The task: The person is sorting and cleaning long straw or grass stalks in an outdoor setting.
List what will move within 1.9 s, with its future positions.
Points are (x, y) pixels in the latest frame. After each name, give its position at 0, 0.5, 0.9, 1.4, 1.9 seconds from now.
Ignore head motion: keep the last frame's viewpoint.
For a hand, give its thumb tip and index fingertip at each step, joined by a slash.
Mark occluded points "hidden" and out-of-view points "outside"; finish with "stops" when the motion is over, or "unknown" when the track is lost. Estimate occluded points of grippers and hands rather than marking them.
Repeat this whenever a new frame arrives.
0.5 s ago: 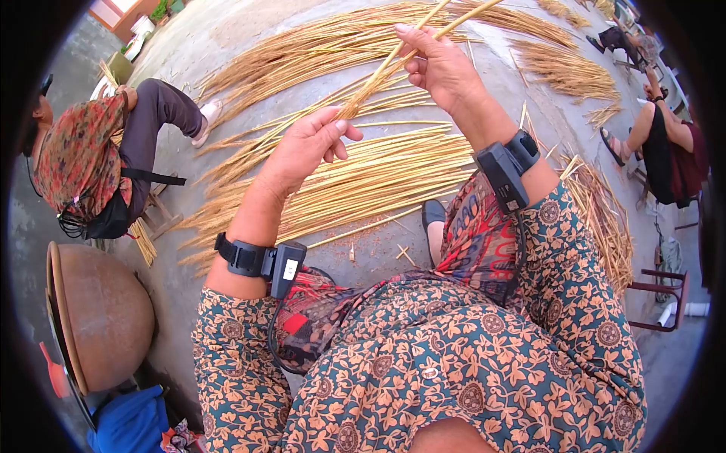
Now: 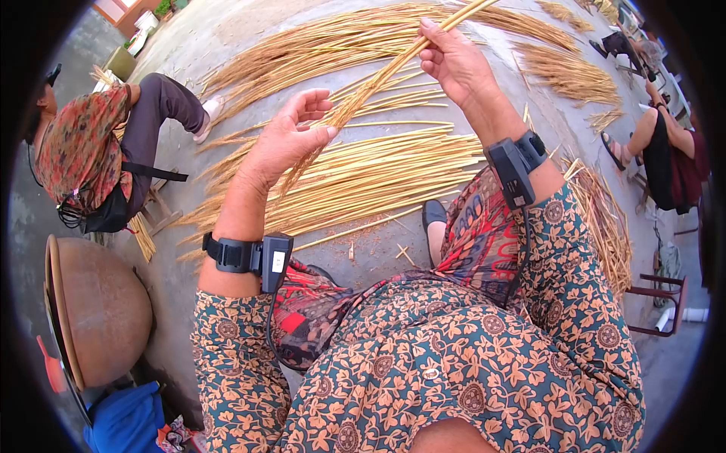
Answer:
small bunch of long straw stalks: (413, 50) (405, 52) (410, 50) (399, 59) (280, 127)
left hand: (334, 128)/(327, 98) (330, 119)/(335, 116) (311, 113)/(312, 121) (314, 116)/(318, 106) (227, 163)/(230, 163)
right hand: (426, 24)/(421, 31) (421, 23)/(416, 32) (414, 23)/(411, 35) (401, 38)/(400, 40) (369, 113)/(358, 102)

